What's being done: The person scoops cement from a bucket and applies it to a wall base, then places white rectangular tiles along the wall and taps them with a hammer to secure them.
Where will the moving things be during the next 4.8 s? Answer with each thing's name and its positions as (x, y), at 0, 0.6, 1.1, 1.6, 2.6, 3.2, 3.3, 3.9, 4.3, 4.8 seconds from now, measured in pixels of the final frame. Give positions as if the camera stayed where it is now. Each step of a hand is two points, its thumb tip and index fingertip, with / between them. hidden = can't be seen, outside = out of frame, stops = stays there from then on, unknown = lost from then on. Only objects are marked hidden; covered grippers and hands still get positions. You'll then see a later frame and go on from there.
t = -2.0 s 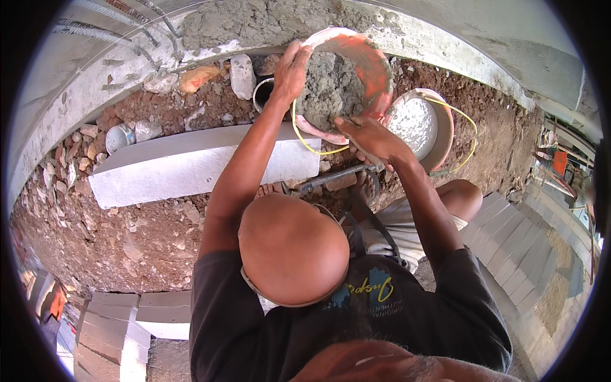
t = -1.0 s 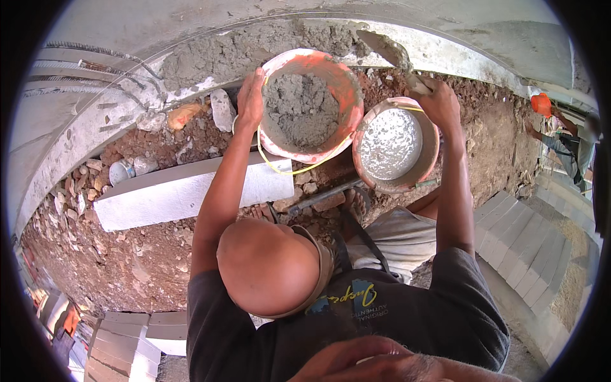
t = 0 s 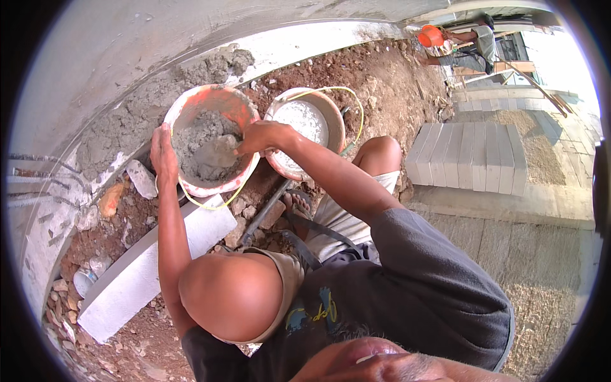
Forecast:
orange bucket of thick grey mortar: (212, 139) (215, 138) (215, 136) (205, 144) (209, 142) (208, 137) (205, 135) (219, 142) (223, 147) (209, 145)
wooden-handled metal trowel: (229, 151) (242, 143) (225, 161) (222, 157) (296, 69) (254, 106) (252, 102) (241, 163) (260, 122) (233, 170)
left hand: (163, 124)/(167, 125) (168, 119)/(168, 122) (166, 120)/(168, 124) (142, 134)/(152, 131) (168, 134)/(162, 133) (195, 132)/(189, 104) (199, 130)/(194, 101) (222, 122)/(222, 95) (226, 126)/(223, 102) (207, 134)/(203, 107)
right hand: (237, 153)/(257, 149) (249, 150)/(256, 142) (221, 169)/(244, 167) (231, 156)/(240, 171) (314, 84)/(318, 76) (263, 116)/(264, 101) (259, 116)/(260, 101) (231, 160)/(247, 165) (266, 137)/(277, 133) (239, 176)/(245, 169)

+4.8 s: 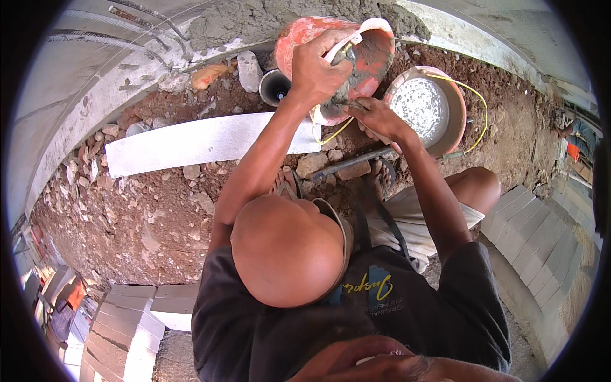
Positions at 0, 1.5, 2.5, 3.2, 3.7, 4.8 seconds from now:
orange bucket of thick grey mortar: (339, 67) (281, 57) (279, 58) (265, 64) (257, 61) (232, 67)
wooden-handled metal trowel: (346, 107) (295, 66) (311, 84) (334, 58) (440, 33) (397, 25)
left hand: (341, 57)/(350, 31) (256, 38)/(249, 15) (246, 40)/(238, 14) (229, 51)/(217, 27) (213, 58)/(202, 38) (177, 79)/(169, 69)
right hand: (349, 115)/(356, 113) (306, 84)/(318, 71) (316, 95)/(335, 99) (362, 72)/(364, 82) (439, 48)/(449, 51) (398, 24)/(393, 36)

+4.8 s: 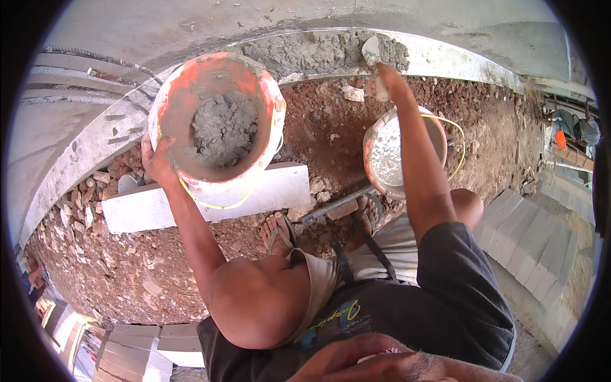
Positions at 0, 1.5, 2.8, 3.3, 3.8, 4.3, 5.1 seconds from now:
orange bucket of thick grey mortar: (217, 119) (177, 293) (189, 280) stops
wooden-handled metal trowel: (375, 61) (518, 190) (433, 189) (433, 189) (425, 166) (411, 178) (407, 181)
left hand: (165, 138)/(155, 126) (179, 354)/(177, 353) (226, 300)/(210, 286) (233, 237)/(218, 221) (278, 199)/(311, 190) (254, 219)/(251, 207) (269, 211)/(267, 211)
right hand: (376, 59)/(372, 72) (500, 219)/(501, 228) (467, 253)/(457, 255) (502, 217)/(496, 207) (418, 191)/(421, 179) (413, 202)/(410, 198) (397, 190)/(391, 196)

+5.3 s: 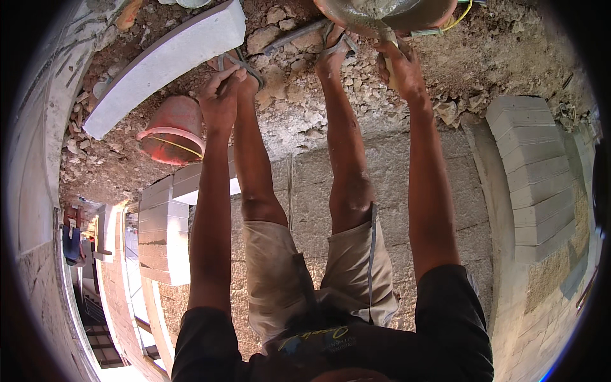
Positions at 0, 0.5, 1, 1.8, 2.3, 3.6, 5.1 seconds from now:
wooden-handled metal trowel: (384, 29) (396, 22) outside outside (375, 20) hidden (417, 25)
long white rectangular block: (162, 63) (162, 63) (162, 63) (162, 63) (162, 63) (162, 63) (132, 124)
left hand: (236, 73)/(235, 66) (186, 59)/(158, 46) (209, 57)/(171, 33) (206, 59)/(171, 33) (204, 61)/(167, 36) (207, 61)/(172, 36) (128, 169)/(94, 119)
right hand: (381, 43)/(376, 50) (402, 61)/(400, 69) outside (466, 3)/outside (380, 44)/(381, 42) unknown

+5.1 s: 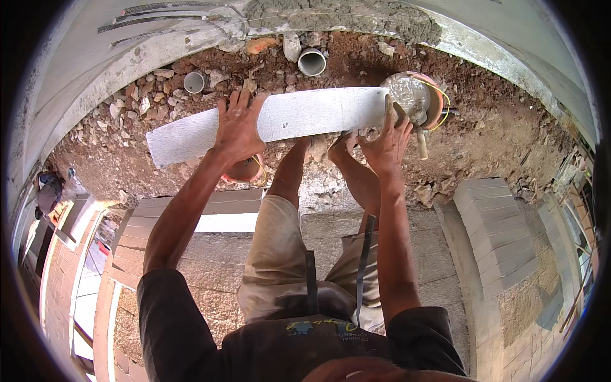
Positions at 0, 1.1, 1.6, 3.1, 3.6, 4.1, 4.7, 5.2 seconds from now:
wooden-handled metal trowel: (420, 137) (420, 137) (420, 137) (420, 137) (420, 137) (414, 125) (435, 137) (422, 136)
long white rectangular block: (269, 117) (349, 25) (253, 18) (322, 12) (354, 11) stops
left hand: (255, 139)/(264, 93) (354, 13)/outside (341, 17)/outside (255, 13)/outside (249, 97)/(255, 80) (247, 267)/(244, 259) (289, 235)/(285, 232) (268, 199)/(263, 193)
right hand: (369, 136)/(393, 98) (446, 33)/(459, 4) (425, 31)/(433, 3) (428, 39)/(433, 41) (407, 204)/(401, 201) (410, 140)/(418, 143) (424, 156)/(421, 159) (404, 159)/(406, 159)

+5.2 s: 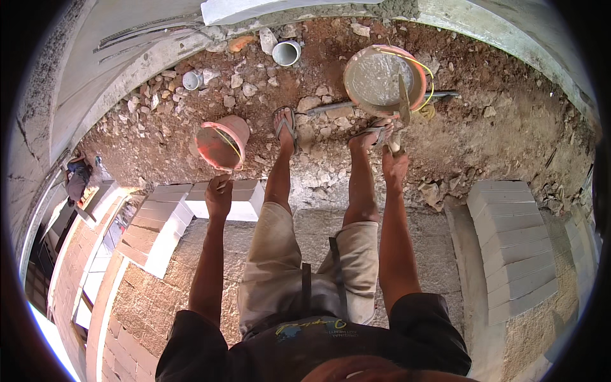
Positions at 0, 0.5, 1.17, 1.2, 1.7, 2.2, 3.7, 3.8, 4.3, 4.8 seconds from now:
wooden-handled metal trowel: (401, 117) (452, 131) (372, 135) (370, 136) (393, 162) (432, 168) (442, 28) (432, 24) outside (441, 25)
long white rectangular block: (282, 5) outside outside outside outside outside (271, 58) stops
left hand: (231, 180)/(228, 174) (269, 2)/outside (283, 12)/outside (284, 11)/outside (279, 5)/outside (224, 50)/outside (244, 77)/(239, 54) stops
right hand: (386, 145)/(391, 147) (412, 160)/(411, 165) (336, 159)/(353, 158) (336, 159)/(353, 159) (356, 194)/(356, 197) (395, 192)/(388, 196) (444, 41)/(448, 40) (440, 37)/(443, 35) (416, 17)/(421, 12) (450, 41)/(453, 41)

